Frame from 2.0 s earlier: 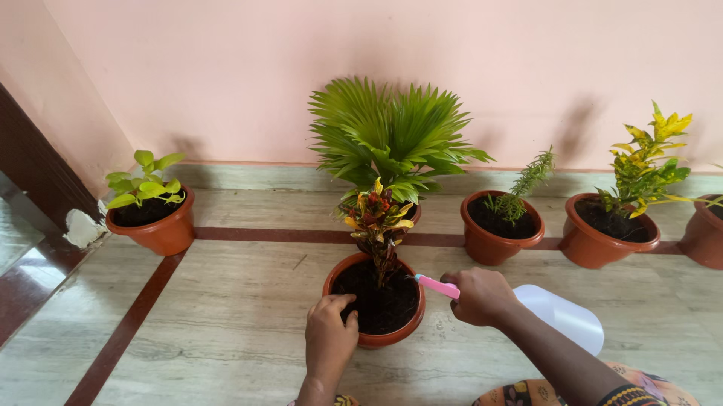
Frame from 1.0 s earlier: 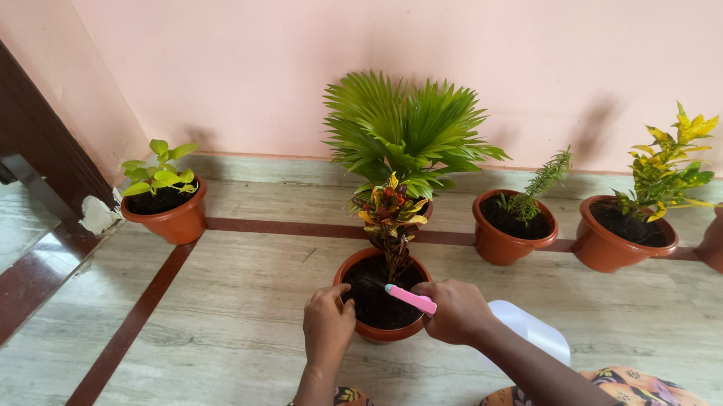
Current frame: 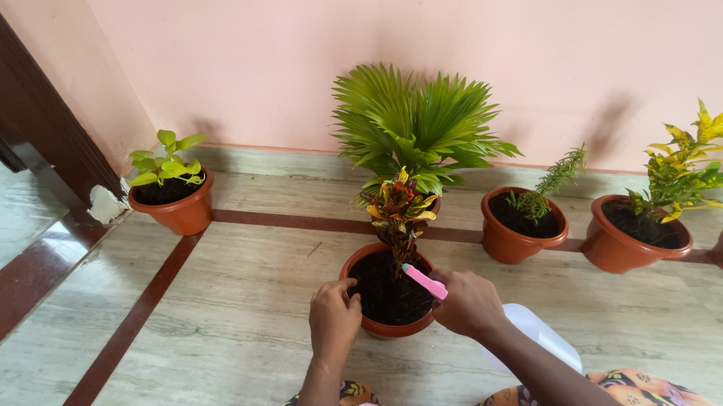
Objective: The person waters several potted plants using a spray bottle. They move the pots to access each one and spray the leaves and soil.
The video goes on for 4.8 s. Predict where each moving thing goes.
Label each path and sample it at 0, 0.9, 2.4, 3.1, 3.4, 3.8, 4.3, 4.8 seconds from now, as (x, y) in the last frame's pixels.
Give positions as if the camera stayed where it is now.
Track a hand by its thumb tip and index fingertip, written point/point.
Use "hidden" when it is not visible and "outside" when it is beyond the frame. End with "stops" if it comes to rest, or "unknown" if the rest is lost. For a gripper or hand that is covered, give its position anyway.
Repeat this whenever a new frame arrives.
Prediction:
white spray bottle with pink head: (520, 329) (482, 314) (485, 314) (489, 309) stops
potted red and yellow croton: (391, 282) (391, 282) (391, 282) (391, 283) (390, 284) (384, 286) (350, 278) (345, 279)
left hand: (357, 296)/(353, 283) (356, 297)/(352, 283) (358, 297)/(354, 284) (354, 298)/(338, 274) (352, 297)/(333, 281) (343, 302)/(345, 293) (310, 299)/(317, 291) (311, 301)/(312, 304)
right hand: (440, 299)/(429, 279) (470, 269)/(477, 248) (482, 325)/(514, 293) (424, 325)/(435, 304) (433, 299)/(427, 293) (426, 299)/(422, 290) (389, 288)/(391, 276) (393, 266)/(393, 261)

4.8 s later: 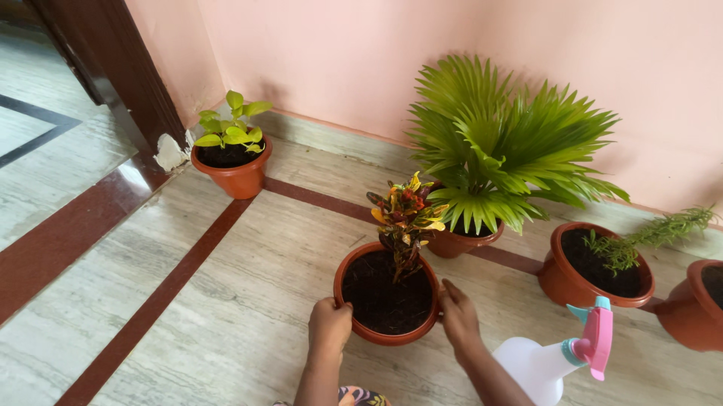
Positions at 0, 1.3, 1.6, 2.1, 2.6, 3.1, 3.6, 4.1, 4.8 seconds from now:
potted red and yellow croton: (387, 286) (352, 280) (345, 271) (338, 258) (330, 251) (325, 244) (324, 238) (322, 225) (323, 220)
left hand: (349, 304)/(349, 306) (304, 289)/(313, 284) (296, 283)/(304, 280) (292, 262)/(297, 262) (284, 253)/(287, 247) (280, 248)/(277, 248) (277, 239)/(276, 240) (278, 224)/(269, 222) (282, 222)/(278, 219)
right hand: (443, 287)/(441, 279) (393, 293)/(404, 280) (383, 286)/(395, 271) (374, 273)/(387, 260) (365, 268)/(377, 251) (361, 256)/(371, 244) (360, 250)/(370, 238) (357, 236)/(367, 226) (349, 237)/(369, 219)

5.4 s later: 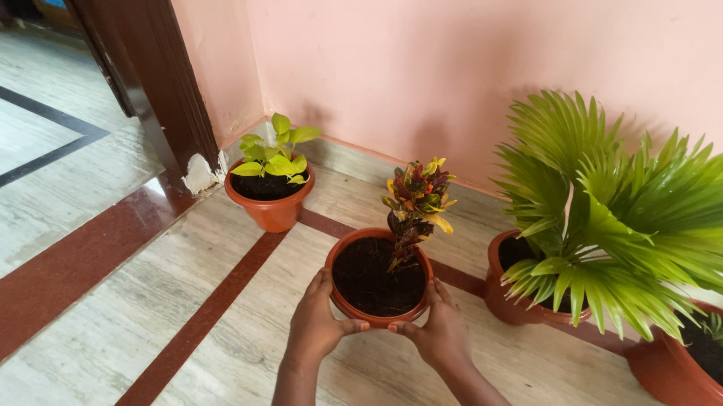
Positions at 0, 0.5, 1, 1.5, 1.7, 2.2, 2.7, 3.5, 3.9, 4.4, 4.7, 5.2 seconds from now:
potted red and yellow croton: (380, 272) (377, 256) (376, 246) (377, 238) (377, 233) (380, 230) (381, 224) (380, 219) (383, 219) (388, 216) (385, 215) (391, 216)
left hand: (372, 330)/(327, 270) (366, 300)/(331, 256) (365, 287)/(333, 254) (366, 279)/(338, 254) (364, 275)/(340, 255) (357, 290)/(346, 251) (354, 283)/(349, 244) (383, 282)/(355, 241) (385, 282)/(357, 243) (399, 289)/(372, 247) (373, 270)/(354, 238) (277, 297)/(264, 276)
right hand: (389, 330)/(432, 275) (385, 308)/(424, 259) (386, 293)/(419, 256) (389, 283)/(414, 248) (386, 278)/(420, 240) (388, 272)/(409, 244) (391, 265)/(415, 231) (406, 257)/(422, 221) (388, 257)/(416, 231) (405, 254)/(432, 219) (401, 252)/(416, 233) (373, 241)/(379, 218)

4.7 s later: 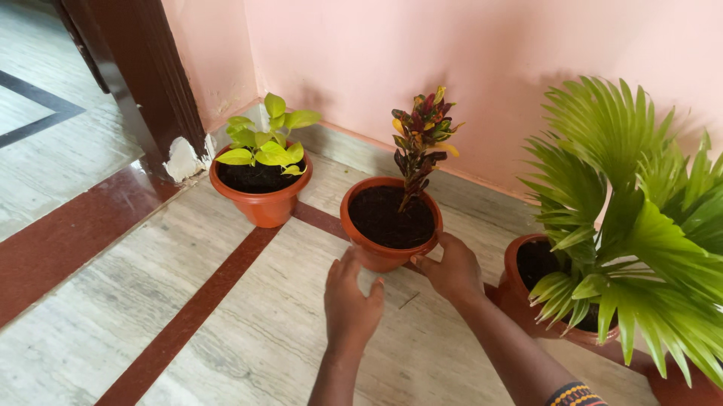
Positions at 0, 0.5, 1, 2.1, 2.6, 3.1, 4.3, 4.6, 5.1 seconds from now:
potted lime-green pothos: (261, 175) (261, 175) (261, 175) (259, 175) (261, 186) (264, 214) (268, 266) (271, 282) (283, 299)
left hand: (379, 281)/(358, 243) (268, 308)/(254, 283) (224, 327)/(204, 311) (244, 337)/(199, 311) (239, 346)/(193, 312) (229, 348)/(196, 314) (201, 275)/(203, 262) (204, 292)/(205, 285) (215, 312)/(212, 309)
right hand: (411, 259)/(428, 237) (381, 247)/(388, 221) (329, 254)/(331, 237) (278, 222)/(288, 185) (274, 211)/(301, 196) (292, 233)/(300, 218) (311, 278)/(329, 258) (317, 295)/(327, 272) (331, 316)/(335, 305)

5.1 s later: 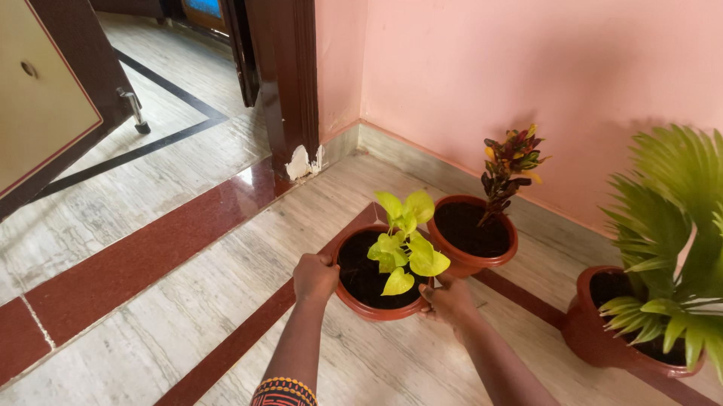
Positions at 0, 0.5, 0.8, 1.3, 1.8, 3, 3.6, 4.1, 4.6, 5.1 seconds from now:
potted lime-green pothos: (384, 267) (408, 299) (432, 326) (489, 367) (514, 399) outside outside outside outside outside
left hand: (337, 267)/(333, 265) (353, 292)/(351, 288) (378, 316)/(378, 316) (431, 357)/(432, 354) (454, 385)/(452, 384) outside outside outside outside outside
right hand: (422, 284)/(423, 279) (450, 319)/(452, 308) (478, 349)/(479, 336) (539, 398)/(535, 383) outside outside outside outside outside outside

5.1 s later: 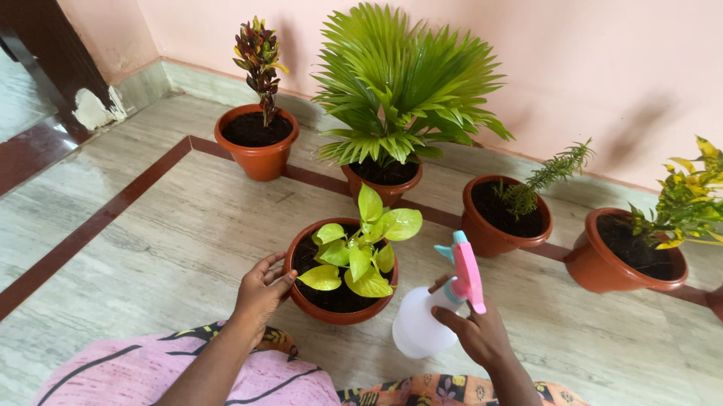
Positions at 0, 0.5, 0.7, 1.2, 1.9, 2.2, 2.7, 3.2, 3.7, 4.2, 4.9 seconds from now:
white spray bottle with pink head: (435, 312) (426, 303) (423, 295) (416, 285) (408, 298) (405, 302) (407, 297) (407, 291) (405, 295) (409, 290) (404, 297)
potted lime-green pothos: (341, 268) (343, 268) (344, 265) (340, 253) (346, 248) stops
left hand: (294, 273)/(286, 254) (311, 290)/(307, 289) (314, 295)/(307, 279) (291, 262)/(289, 257) (307, 271)/(297, 247) (301, 252)/(287, 238) (325, 270)/(323, 262) (329, 273)/(328, 265) stops
right hand: (437, 312)/(438, 292) (426, 295)/(456, 239) (426, 295)/(446, 237) (420, 303)/(442, 248) (404, 323)/(414, 274) (396, 322)/(404, 270) (398, 319)/(403, 273) (398, 314)/(408, 269) (408, 319)/(405, 279) (411, 320)/(409, 271) (403, 326)/(397, 283)

